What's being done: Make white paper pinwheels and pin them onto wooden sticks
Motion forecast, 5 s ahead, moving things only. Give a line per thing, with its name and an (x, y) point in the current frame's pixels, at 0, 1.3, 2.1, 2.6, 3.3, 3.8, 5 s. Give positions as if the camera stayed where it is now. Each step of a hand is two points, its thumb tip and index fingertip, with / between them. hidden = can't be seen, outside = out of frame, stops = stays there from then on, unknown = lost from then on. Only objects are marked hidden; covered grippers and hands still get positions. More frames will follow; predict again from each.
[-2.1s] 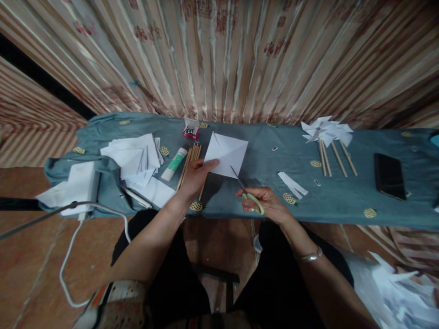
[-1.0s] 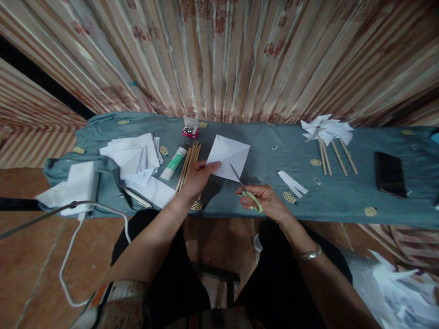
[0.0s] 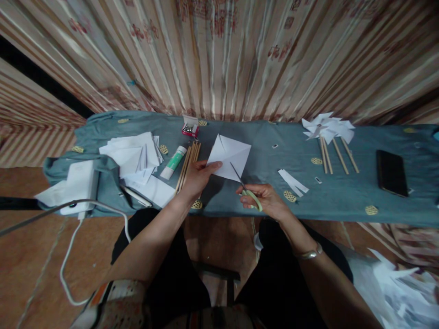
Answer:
white paper square with diagonal cuts: (229, 156) (231, 161) (239, 172) (236, 164) (232, 157) (222, 148) (226, 153)
green-handled scissors: (245, 187) (274, 169) (270, 167) (267, 164) (255, 171) (244, 188) (244, 188)
left hand: (224, 163)/(224, 164) (224, 166)/(222, 166) (233, 172)/(230, 173) (241, 179)/(237, 179) (225, 164)/(223, 168) (214, 156)/(212, 162) (219, 159)/(216, 164)
right hand: (239, 202)/(238, 195) (262, 175)/(261, 171) (253, 176)/(257, 168) (250, 171)/(257, 165) (242, 178)/(244, 173) (238, 199)/(234, 194) (238, 197)/(235, 194)

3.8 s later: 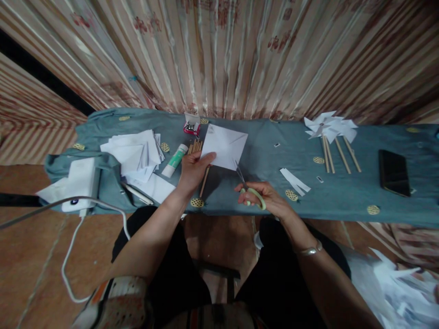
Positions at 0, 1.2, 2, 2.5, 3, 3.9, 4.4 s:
white paper square with diagonal cuts: (224, 146) (228, 151) (228, 151) (228, 151) (229, 153) stops
left hand: (216, 154)/(214, 160) (221, 157)/(218, 163) (221, 157)/(219, 159) (221, 158)/(219, 162) (222, 159)/(220, 163) stops

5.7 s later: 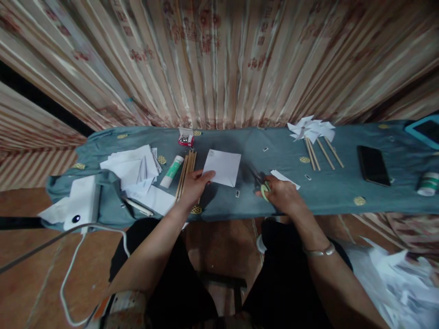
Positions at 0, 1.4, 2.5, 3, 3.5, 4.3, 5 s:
white paper square with diagonal cuts: (222, 167) (228, 180) stops
green-handled scissors: (261, 184) (263, 176) (257, 171) (252, 173) stops
green and white glue stick: (171, 171) (171, 171) (170, 169) (183, 167) (219, 172) (251, 160) (256, 157)
white glue stick cap: (166, 182) (166, 182) hidden hidden (208, 184) (197, 171) (197, 171)
left hand: (216, 172)/(214, 175) (199, 180)/(202, 175) (178, 174)/(176, 160) (189, 174)/(187, 163) (218, 182)/(222, 180) (204, 174)/(201, 167) (208, 172)/(209, 163)
right hand: (259, 190)/(264, 181) (264, 183)/(270, 176) (254, 174)/(255, 170) (234, 172)/(232, 168) (231, 168)/(230, 170) (257, 160)/(257, 166) (263, 156)/(260, 160)

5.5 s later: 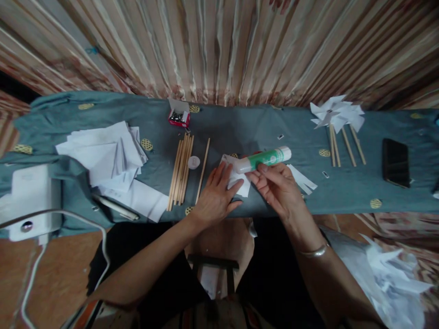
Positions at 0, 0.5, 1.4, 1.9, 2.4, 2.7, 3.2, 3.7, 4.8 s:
green and white glue stick: (264, 160) (260, 166) (247, 173) (251, 170) (247, 172) (245, 174) (246, 180) (250, 179) (252, 170)
right hand: (257, 165)/(262, 171) (246, 171)/(251, 167) (237, 179)/(242, 167) (238, 176)/(242, 169) (235, 178)/(241, 166) (234, 180)/(240, 168) (236, 186)/(237, 174) (239, 186)/(243, 174) (239, 178)/(246, 169)

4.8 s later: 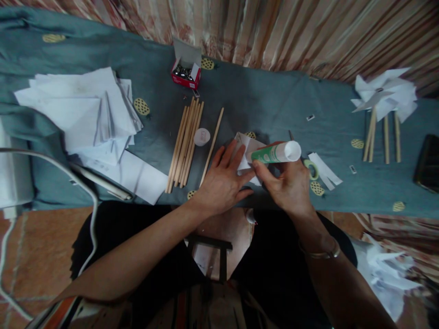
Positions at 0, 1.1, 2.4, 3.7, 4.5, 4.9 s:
green and white glue stick: (274, 154) (274, 150) (296, 138) (268, 152) (178, 119) (159, 129)
white glue stick cap: (202, 137) (202, 137) (216, 134) (238, 156) (153, 133) (150, 141)
left hand: (251, 192)/(256, 170) (251, 192)/(257, 170) (219, 141)/(213, 124) (240, 169)/(234, 147) (175, 134)/(167, 121) (162, 143)/(156, 129)
right hand: (256, 162)/(264, 152) (252, 164)/(261, 155) (309, 136)/(300, 139) (279, 153)/(276, 151) (274, 156)/(261, 147) (371, 137)/(291, 140)

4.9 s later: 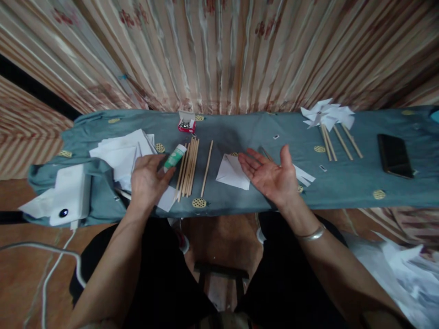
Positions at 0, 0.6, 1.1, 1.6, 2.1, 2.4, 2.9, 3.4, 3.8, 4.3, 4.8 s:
left hand: (175, 167)/(171, 159) (252, 228)/(248, 228) (244, 204)/(244, 205) (237, 187)/(239, 183) (236, 186)/(236, 186) (237, 189)/(238, 188) (237, 190)/(239, 190) (237, 191)/(238, 190) stops
right hand: (290, 142)/(253, 152) (270, 142)/(242, 152) (292, 143)/(265, 152) (253, 180)/(244, 175) (247, 187)/(243, 182) (243, 185)/(242, 185) (242, 182)/(240, 182) (242, 183)/(241, 183) (241, 182)/(240, 184) (240, 181)/(239, 184) (240, 183)/(232, 180)

